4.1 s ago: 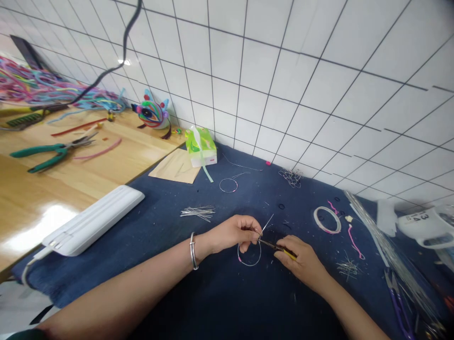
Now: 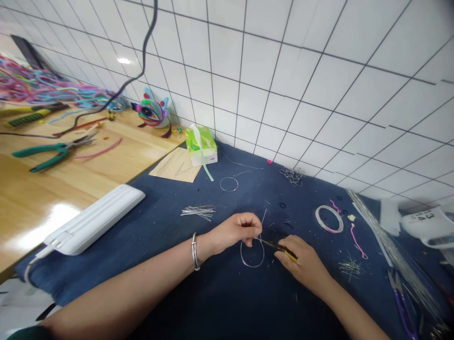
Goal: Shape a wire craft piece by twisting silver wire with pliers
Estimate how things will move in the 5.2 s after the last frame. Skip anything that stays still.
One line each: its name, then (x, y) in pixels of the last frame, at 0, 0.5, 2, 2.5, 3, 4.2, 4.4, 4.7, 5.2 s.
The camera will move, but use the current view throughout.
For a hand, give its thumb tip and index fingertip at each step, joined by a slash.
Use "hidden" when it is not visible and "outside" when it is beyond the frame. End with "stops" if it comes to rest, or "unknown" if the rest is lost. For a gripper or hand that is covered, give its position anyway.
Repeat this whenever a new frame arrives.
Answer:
silver wire loop with pink bead: (253, 251) (254, 252) (252, 249) (253, 249) (253, 250) (256, 245) (257, 241) (258, 240) (257, 236)
yellow-handled pliers: (282, 248) (282, 248) (281, 249) (281, 249) (282, 249) (285, 243) (283, 246) (279, 244) (279, 239)
left hand: (261, 231)/(261, 233) (262, 233)/(262, 234) (261, 233)/(260, 236) (261, 232)/(260, 235) (262, 232)/(260, 234) (261, 225)/(258, 228) (260, 221)/(258, 226) stops
right hand: (279, 253)/(278, 251) (279, 253)/(278, 251) (279, 253)/(276, 251) (279, 252)/(276, 250) (279, 252)/(277, 250) (284, 247)/(282, 242) (283, 251)/(281, 244) (281, 249)/(281, 243) (280, 245)/(282, 237)

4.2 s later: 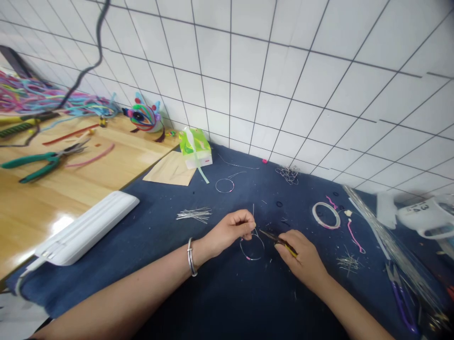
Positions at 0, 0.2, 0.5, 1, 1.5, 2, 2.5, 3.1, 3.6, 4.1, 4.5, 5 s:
silver wire loop with pink bead: (252, 246) (253, 241) (253, 240) (252, 236) (253, 234) (255, 235) (254, 232) (253, 235) (253, 238) (252, 242) (251, 244) (251, 250)
yellow-handled pliers: (281, 242) (279, 244) (276, 243) (275, 238) (273, 237) (273, 236) (272, 234) (278, 239) (277, 241) (280, 241) (279, 244) (281, 249)
left hand: (256, 224)/(253, 228) (255, 221)/(253, 226) (255, 221)/(254, 226) (253, 221)/(252, 225) (254, 222)/(253, 224) (254, 223)/(254, 227) (253, 221)/(254, 225) (253, 223)/(254, 228) (255, 226)/(255, 231) (255, 229)/(254, 231) (256, 232)/(255, 236) (256, 237)/(257, 242)
right hand: (281, 246)/(278, 241) (279, 249)/(277, 243) (277, 248)/(278, 242) (276, 244)/(278, 236) (276, 242)/(277, 231) (277, 242)/(279, 233) (277, 242)/(278, 231) (279, 244)/(279, 237) (276, 247)/(277, 239) (280, 246)/(279, 240) (278, 249)/(277, 245) (279, 253)/(277, 251)

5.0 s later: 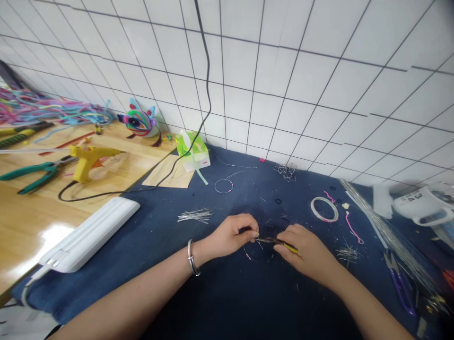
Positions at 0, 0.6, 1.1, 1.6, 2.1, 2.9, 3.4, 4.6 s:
silver wire loop with pink bead: (252, 246) (250, 244) (243, 254) (246, 252) (252, 230) (251, 221) (252, 225) (261, 211)
yellow-handled pliers: (281, 243) (280, 242) (278, 243) (277, 243) (279, 234) (276, 233) (279, 231) hidden
left hand: (256, 233)/(257, 237) (256, 228)/(259, 229) (256, 232)/(259, 234) (256, 232)/(256, 233) (252, 218)/(252, 221) (248, 215)/(246, 215) (251, 221)/(246, 221) (243, 206)/(242, 210)
right hand: (279, 247)/(277, 245) (277, 245)/(275, 244) (275, 247)/(274, 247) (274, 249)/(272, 247) (277, 238)/(275, 235) (277, 238)/(275, 232) (278, 236)/(277, 230) (267, 222)/(262, 215)

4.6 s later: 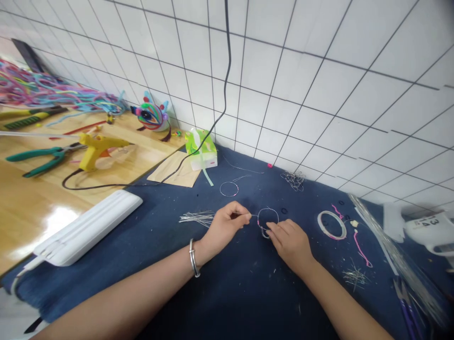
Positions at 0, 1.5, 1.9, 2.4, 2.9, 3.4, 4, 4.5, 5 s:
silver wire loop with pink bead: (267, 222) (255, 245) (263, 252) (264, 253) (269, 231) (265, 232) (263, 231) (253, 228) (251, 233)
left hand: (250, 216)/(248, 219) (260, 230)/(258, 233) (263, 240)/(262, 241) (263, 244)/(264, 243) (257, 240)/(262, 231) (254, 235)/(260, 240) (259, 226)/(257, 222) (253, 218)/(255, 214) (255, 218)/(253, 221)
right hand: (273, 234)/(268, 225) (268, 237)/(262, 232) (268, 240)/(264, 246) (268, 242)/(265, 246) (284, 226)/(280, 230) (277, 234)/(273, 237) (297, 205)/(289, 209) (284, 205)/(278, 209) (273, 208)/(269, 214)

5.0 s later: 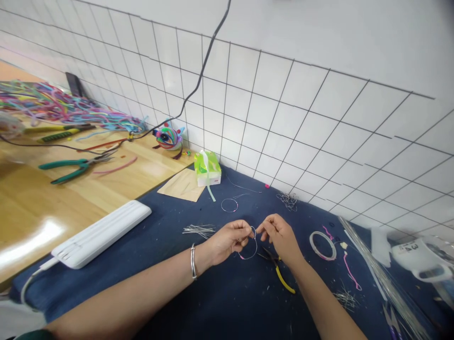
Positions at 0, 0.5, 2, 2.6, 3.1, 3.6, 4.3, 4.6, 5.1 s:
silver wire loop with pink bead: (248, 244) (250, 248) (249, 247) (248, 249) (248, 250) stops
left hand: (252, 230)/(250, 234) (253, 236)/(249, 236) (254, 238)/(249, 238) (253, 236)/(249, 234) (254, 239)/(252, 237) (256, 241)/(255, 241) (257, 243)/(255, 242) stops
right hand: (267, 222)/(264, 228) (268, 221)/(264, 226) (269, 223)/(264, 221) (285, 276)/(279, 258) (278, 266)/(276, 255) (272, 271)/(273, 255) (273, 272)/(275, 256) (273, 273)/(274, 257) (273, 273)/(273, 260)

